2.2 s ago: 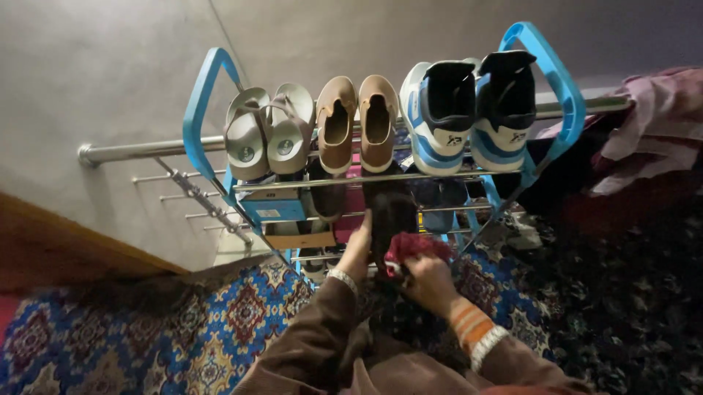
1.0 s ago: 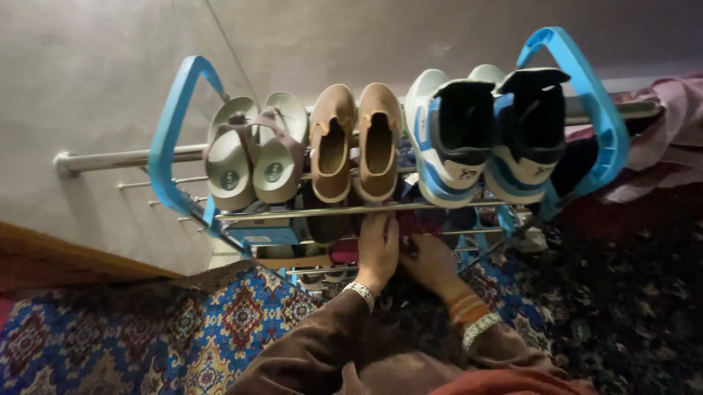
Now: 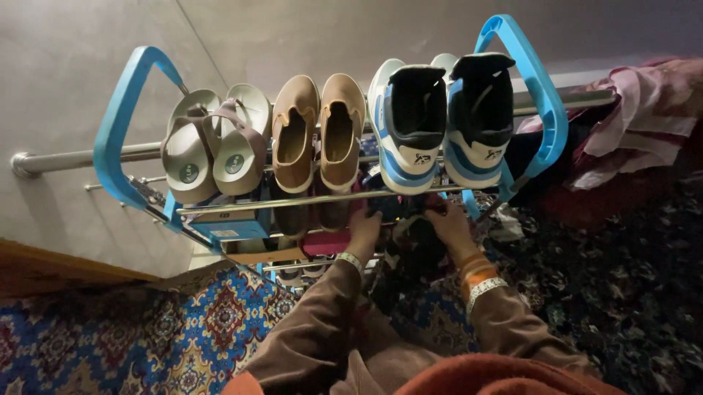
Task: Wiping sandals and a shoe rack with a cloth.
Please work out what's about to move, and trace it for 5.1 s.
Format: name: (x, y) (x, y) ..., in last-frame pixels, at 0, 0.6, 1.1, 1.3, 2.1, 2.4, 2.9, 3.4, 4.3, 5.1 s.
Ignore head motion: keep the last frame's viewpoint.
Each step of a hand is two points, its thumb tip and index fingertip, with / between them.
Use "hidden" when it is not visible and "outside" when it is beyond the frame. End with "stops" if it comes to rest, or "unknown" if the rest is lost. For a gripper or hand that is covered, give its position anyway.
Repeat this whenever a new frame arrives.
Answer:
black, red and white cloth: (415, 250) (413, 264) (449, 263) (447, 275) (536, 240) (525, 186) (506, 175) (518, 172) (477, 187) (489, 210)
left hand: (382, 210)/(380, 210) (381, 220)/(368, 224) (444, 262)/(446, 249) (429, 243)/(437, 247) (488, 223)/(485, 225) (471, 230)/(466, 212) (466, 241)/(460, 211) stops
right hand: (426, 211)/(434, 202) (423, 225)/(453, 199) (476, 251)/(457, 239) (480, 290)/(477, 271) (546, 207)/(553, 190) (499, 203)/(489, 188) (471, 197)/(465, 189) (494, 171)/(489, 167) (461, 162)/(459, 149) (481, 238)/(481, 222)

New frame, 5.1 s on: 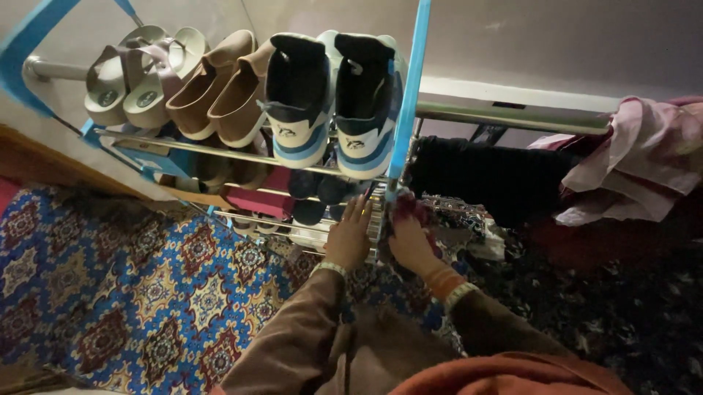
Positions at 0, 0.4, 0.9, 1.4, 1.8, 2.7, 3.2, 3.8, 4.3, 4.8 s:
black, red and white cloth: (409, 214) (352, 250) (309, 209) (269, 196) (232, 198) (235, 183) (231, 204) (219, 202) (220, 197) (213, 192)
pair of tan slip-on shoes: (227, 90) (227, 90) (227, 90) (227, 90) (227, 90) (219, 80) (212, 83) (199, 86) stops
left hand: (363, 233)/(368, 202) (325, 181)/(337, 174) (281, 147)/(298, 142) (218, 143)/(238, 136) (190, 138)/(187, 126) (222, 124)/(198, 103) (231, 135)/(206, 120) (126, 68)/(121, 64) (121, 56)/(118, 53) (147, 64)/(143, 62)
right hand: (390, 238)/(397, 224) (344, 250)/(354, 221) (304, 206)/(319, 180) (257, 184)/(277, 158) (217, 211)/(230, 179) (233, 210)/(241, 178) (228, 214)/(243, 177) (216, 218)/(230, 185) (215, 220)/(227, 186) (207, 214)/(220, 179)

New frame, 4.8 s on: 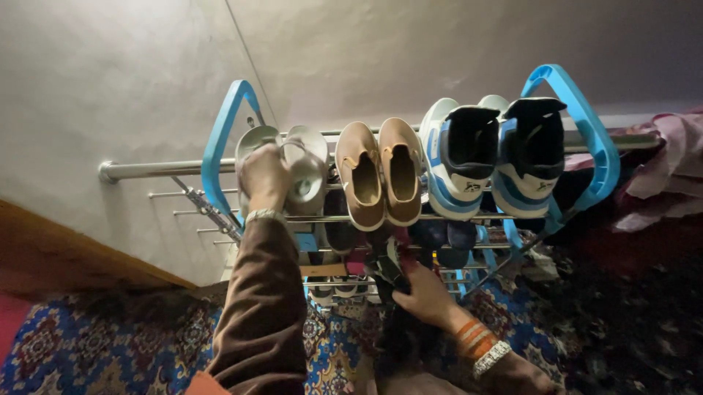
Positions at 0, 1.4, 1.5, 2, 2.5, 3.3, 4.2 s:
black, red and white cloth: (390, 269) (426, 272) (439, 271) (523, 249) (538, 244) (591, 209) (648, 171)
pair of tan slip-on shoes: (380, 173) (380, 162) (381, 161) (394, 181) stops
pair of grey thong sandals: (282, 171) (292, 183) stops
blue and white sneaker: (458, 158) (458, 158) (458, 158) (460, 149) (473, 152) (484, 171) (484, 171)
blue and white sneaker: (527, 156) (527, 156) (527, 156) (527, 156) (527, 156) (537, 155) (550, 171)
left hand: (288, 162)/(282, 160) (415, 217)/(406, 196) (419, 212)/(405, 195) (483, 187)/(480, 151) (495, 184)/(491, 164) (560, 183)/(561, 175) (615, 180)/(581, 155)
right hand: (393, 292)/(390, 255) (428, 277)/(446, 250) (443, 273)/(460, 251) (522, 247)/(536, 236) (540, 239)/(550, 225) (580, 208)/(606, 190) (631, 180)/(651, 154)

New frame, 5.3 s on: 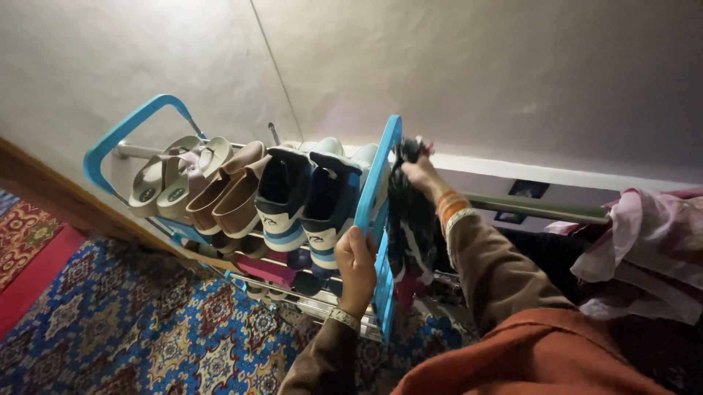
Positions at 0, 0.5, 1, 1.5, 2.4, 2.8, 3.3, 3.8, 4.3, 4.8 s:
black, red and white cloth: (410, 197) (409, 193) (408, 184) (405, 197) (376, 273) (372, 273) (383, 269) (385, 284) (386, 291) (382, 297)
left hand: (354, 227)/(363, 253) (352, 229)/(365, 253) (351, 229)/(363, 253) (348, 227)/(362, 252) (353, 223)/(351, 220) (349, 225)/(349, 223) (349, 232)/(349, 230) (362, 272)/(359, 262) (370, 278)/(357, 267) (370, 278)/(358, 269)
right hand: (403, 160)/(401, 145) (394, 161)/(405, 149) (391, 153)/(403, 142) (389, 164)/(402, 156) (356, 262)/(371, 235) (351, 261)/(363, 230) (369, 269)/(379, 249) (372, 287)/(379, 262) stops

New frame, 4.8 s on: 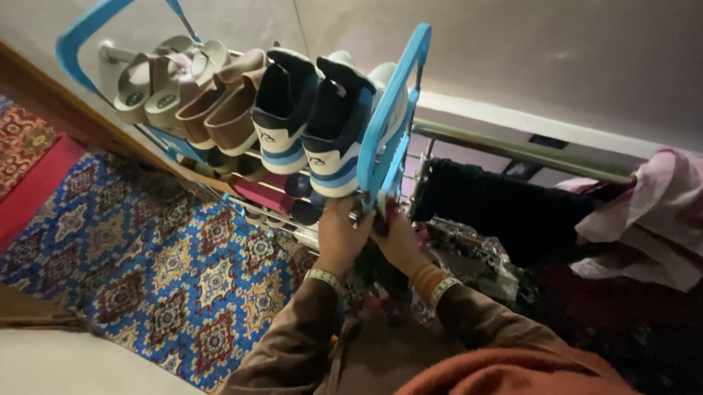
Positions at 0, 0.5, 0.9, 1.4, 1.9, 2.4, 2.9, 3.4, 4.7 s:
black, red and white cloth: (382, 233) (387, 240) (387, 230) (385, 240) (415, 179) (412, 195) (404, 207) (420, 145) (425, 181)
left hand: (372, 211)/(360, 201) (372, 211)/(359, 201) (372, 213)/(361, 198) (375, 212)/(362, 195) (375, 207)/(373, 209) (373, 206)/(370, 217) stops
right hand: (371, 220)/(381, 200) (368, 224)/(376, 204) (370, 224)/(377, 203) (374, 226)/(382, 207) (405, 175)/(415, 162) (401, 197)/(405, 186) (403, 209)/(406, 189) (414, 109)/(429, 98) (408, 191)/(413, 181)

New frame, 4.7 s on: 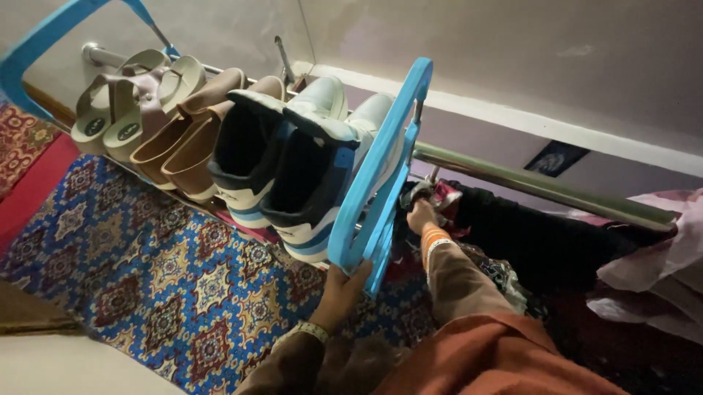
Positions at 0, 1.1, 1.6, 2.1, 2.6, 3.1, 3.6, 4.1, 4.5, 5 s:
black, red and white cloth: (426, 202) (370, 298) (347, 272) (282, 251) (256, 238) (160, 219) (70, 126) (55, 123) outside (29, 11)
left hand: (367, 262)/(366, 266) (367, 252)/(363, 258) (281, 272)/(287, 264) (212, 273)/(219, 267) (153, 264)/(163, 259) (103, 177)/(114, 171) outside outside/(32, 74) outside (32, 8)/outside
right hand: (408, 212)/(414, 200) (375, 281)/(375, 279) (346, 268)/(365, 266) (273, 253)/(296, 246) (252, 228)/(274, 223) (152, 218)/(167, 200) (64, 133)/(74, 113) (50, 135)/(61, 114) outside outside

